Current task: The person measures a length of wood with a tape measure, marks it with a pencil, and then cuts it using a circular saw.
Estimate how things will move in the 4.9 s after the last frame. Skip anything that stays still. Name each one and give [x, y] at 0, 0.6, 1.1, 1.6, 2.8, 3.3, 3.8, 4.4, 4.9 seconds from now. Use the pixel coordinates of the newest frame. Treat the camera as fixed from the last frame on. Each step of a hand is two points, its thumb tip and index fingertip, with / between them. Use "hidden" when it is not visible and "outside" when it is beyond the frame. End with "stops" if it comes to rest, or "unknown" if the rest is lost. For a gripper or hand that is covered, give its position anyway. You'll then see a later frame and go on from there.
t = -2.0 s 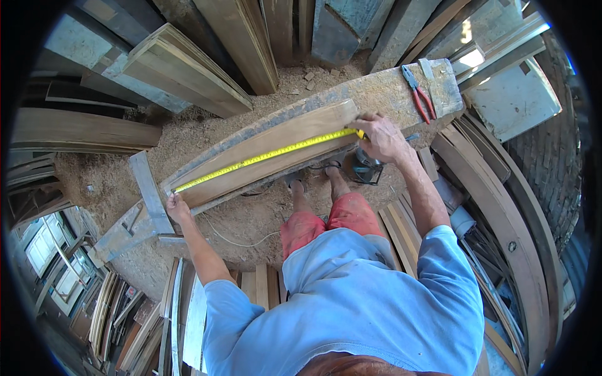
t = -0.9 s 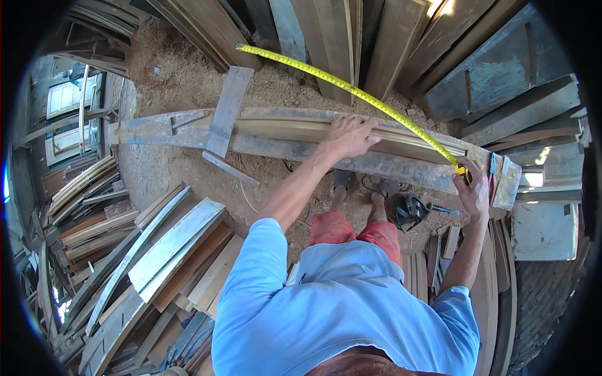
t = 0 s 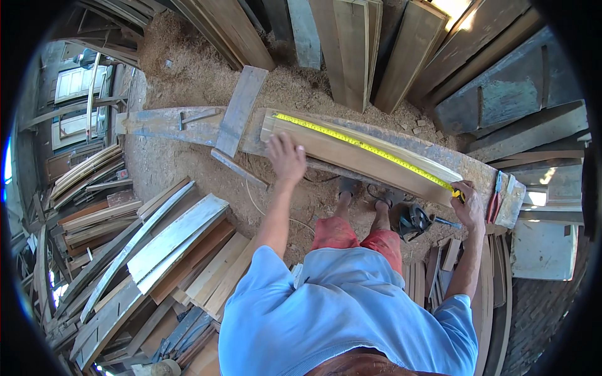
yellow tape measure: [458, 195] [461, 192] [462, 192] [463, 193] [462, 191] [458, 199] [480, 198] [477, 194] [483, 200]
left hand: [302, 148]/[284, 133] [265, 119]/[264, 119] [256, 115]/[256, 118] [258, 115]/[257, 116] [258, 115]/[257, 117] [383, 196]/[392, 157] [372, 173]/[401, 142] [376, 173]/[402, 139] [359, 186]/[361, 171]
right hand: [456, 201]/[455, 185] [455, 197]/[457, 181] [460, 197]/[463, 179] [460, 198]/[463, 180] [459, 197]/[461, 179] [452, 205]/[451, 188] [470, 198]/[485, 186] [468, 188]/[483, 180] [442, 195]/[455, 188]

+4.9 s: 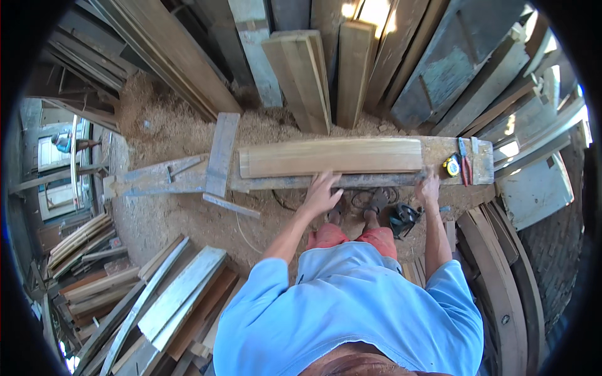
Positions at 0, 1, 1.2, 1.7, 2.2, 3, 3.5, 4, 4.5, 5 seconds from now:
wooden T-square saw guide: [221, 158] [211, 159] [244, 140] [356, 157] [362, 150] [380, 126] stops
left hand: [337, 194]/[335, 180] [228, 176]/[228, 178] [260, 169]/[257, 169] [332, 213]/[339, 193] [332, 215]/[349, 196] [347, 184]/[367, 168] [346, 184]/[366, 171] [346, 184]/[365, 171] [345, 183]/[365, 172] [346, 184]/[363, 152]
right hand: [415, 178]/[425, 168] [393, 209]/[396, 206] [383, 211]/[386, 207] [379, 228]/[382, 226] [363, 195]/[361, 197] [375, 169]/[370, 175] stops

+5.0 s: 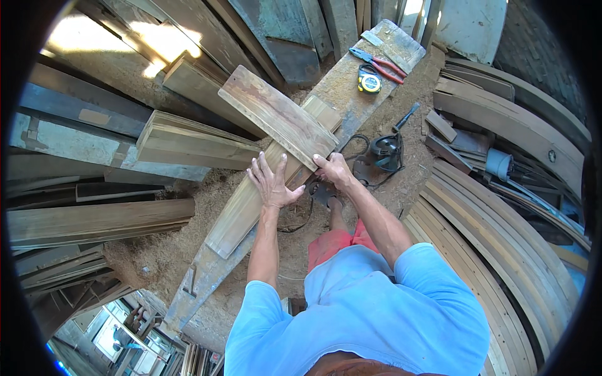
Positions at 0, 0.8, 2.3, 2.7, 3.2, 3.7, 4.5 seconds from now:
teal circular saw: [385, 152] [385, 152] [403, 169] [403, 168] [401, 193] [357, 160] [361, 160]
right hand: [313, 156]/[316, 163] [361, 168]/[365, 170] [402, 173]/[404, 168] [405, 179]/[409, 174] [401, 213]/[403, 194] [355, 187]/[358, 169] [361, 183]/[359, 163]

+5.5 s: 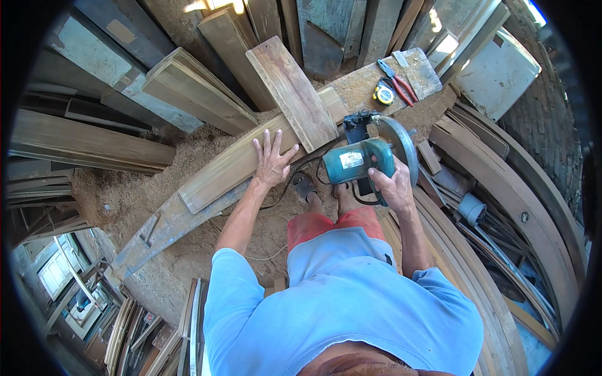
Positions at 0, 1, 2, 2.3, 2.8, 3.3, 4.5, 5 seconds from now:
teal circular saw: [371, 156] [357, 154] [330, 151] [328, 151] [325, 147] [319, 140] [382, 161] [374, 160]
left hand: [286, 168]/[297, 148] [289, 168]/[276, 132] stops
right hand: [371, 171]/[373, 160] [356, 172]/[359, 157] [330, 172]/[331, 161] [327, 172]/[325, 160] [324, 169]/[323, 156] [318, 159]/[318, 148] [382, 181]/[382, 169] [376, 182]/[377, 169]

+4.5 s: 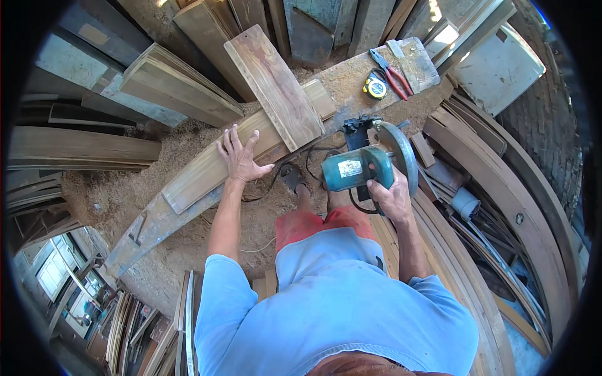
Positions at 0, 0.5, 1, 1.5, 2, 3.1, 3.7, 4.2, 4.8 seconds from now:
teal circular saw: [371, 162] [363, 163] [328, 153] [309, 148] [301, 135] [287, 115] [283, 109] [275, 91] [393, 158]
right hand: [370, 184]/[371, 170] [364, 186]/[365, 171] [328, 181]/[329, 166] [309, 174]/[309, 160] [299, 158]/[297, 146] [283, 132]/[285, 125] [278, 124]/[282, 118] [265, 107]/[269, 100] [394, 177]/[395, 157]

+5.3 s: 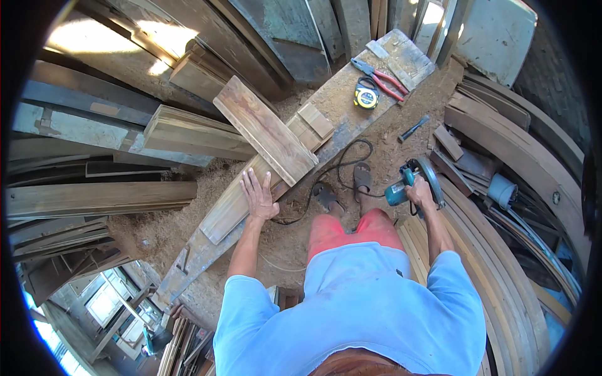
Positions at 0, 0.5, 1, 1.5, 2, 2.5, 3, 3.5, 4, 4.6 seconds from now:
wooden T-square saw guide: [266, 131] [266, 131] [266, 131] [266, 131] [266, 131] [262, 142] [199, 195] [202, 225] [207, 210] [197, 220]
teal circular saw: [414, 186] [414, 181] [417, 175] [396, 172] [390, 157] stops
small wooden offcut: [316, 120] [316, 120] [316, 120] [316, 120] [316, 120] [394, 145] [349, 80] hidden hidden hidden
left hand: [273, 201]/[268, 172] [270, 204]/[265, 175] [271, 203]/[264, 177] [273, 202]/[265, 175] [277, 200]/[272, 169] [276, 182]/[274, 165] [238, 222]/[241, 222] [232, 243]/[236, 243] [234, 236]/[236, 240] [237, 236]/[216, 240]
right hand: [408, 189]/[415, 182] [403, 182]/[405, 180] [391, 169]/[392, 167] [376, 171]/[377, 168] [337, 125]/[350, 113] [403, 145]/[403, 142] [346, 98]/[342, 91] [220, 222]/[216, 211] [322, 149]/[326, 146] [365, 107]/[373, 83]

